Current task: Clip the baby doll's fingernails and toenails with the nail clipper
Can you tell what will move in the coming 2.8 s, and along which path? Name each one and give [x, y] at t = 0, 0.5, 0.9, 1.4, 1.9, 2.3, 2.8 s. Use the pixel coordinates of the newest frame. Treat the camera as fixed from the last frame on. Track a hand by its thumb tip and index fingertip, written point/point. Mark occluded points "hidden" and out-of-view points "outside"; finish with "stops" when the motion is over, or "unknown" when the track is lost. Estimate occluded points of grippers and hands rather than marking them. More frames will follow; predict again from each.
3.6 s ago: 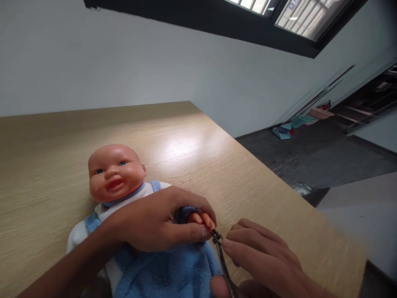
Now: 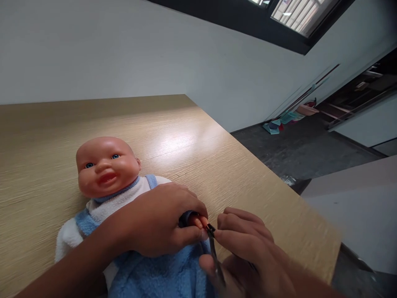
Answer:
metal nail clipper: [215, 252] [233, 226] [226, 239] [221, 256] [213, 263] [212, 267] [224, 258]
left hand: [203, 232]/[205, 231] [199, 228]/[201, 235] [197, 229]/[192, 234] [198, 229]/[194, 232] [195, 232]/[193, 232] [195, 229]/[193, 232] [197, 242]/[210, 223]
right hand: [205, 252]/[216, 245] [219, 239]/[226, 220] [221, 257]/[215, 232] [215, 261]/[211, 249] [201, 254]/[217, 261] [201, 265]/[213, 260] [218, 278]/[223, 248]

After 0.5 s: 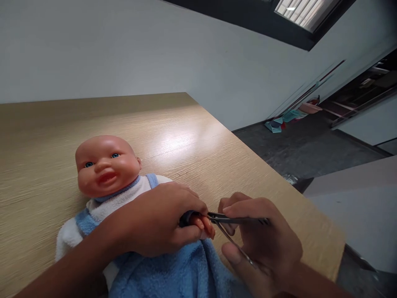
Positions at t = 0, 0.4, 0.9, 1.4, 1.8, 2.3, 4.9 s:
metal nail clipper: [236, 227] [228, 241] [224, 258] [215, 265] [214, 269] [226, 260] [211, 259]
baby doll in blue overalls: [158, 273] [159, 273] [159, 273] [159, 275] [159, 276] [159, 273] [167, 270]
left hand: [201, 228]/[202, 236] [198, 230]/[193, 234] [199, 230]/[195, 233] [196, 233]/[194, 233] [196, 230]/[194, 233] [198, 243]/[212, 224] [191, 214]/[177, 226]
right hand: [222, 240]/[228, 221] [224, 259]/[217, 233] [217, 263]/[213, 251] [202, 256]/[219, 263] [202, 266]/[215, 262] [220, 281]/[225, 249] [205, 280]/[211, 251]

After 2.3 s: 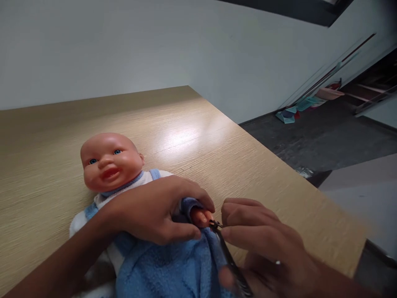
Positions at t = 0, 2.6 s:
metal nail clipper: [228, 253] [212, 252]
left hand: [201, 236]/[215, 218] [192, 208]/[179, 219]
right hand: [222, 273]/[227, 243] [207, 272]/[212, 244]

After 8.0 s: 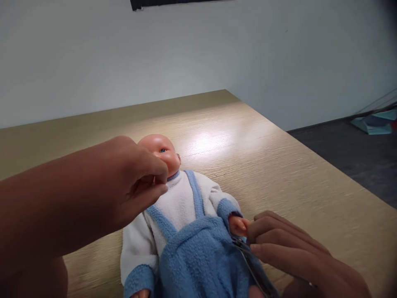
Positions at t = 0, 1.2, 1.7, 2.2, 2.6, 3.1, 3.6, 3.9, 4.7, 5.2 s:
metal nail clipper: [252, 267] outside outside [261, 292] [259, 291] [261, 285] outside hidden hidden hidden
baby doll in blue overalls: [198, 252] outside hidden hidden hidden outside hidden hidden hidden outside
right hand: [242, 288]/[243, 261] outside outside/[242, 280] outside/[245, 279] outside/[246, 290] [240, 292]/[246, 277] outside unknown

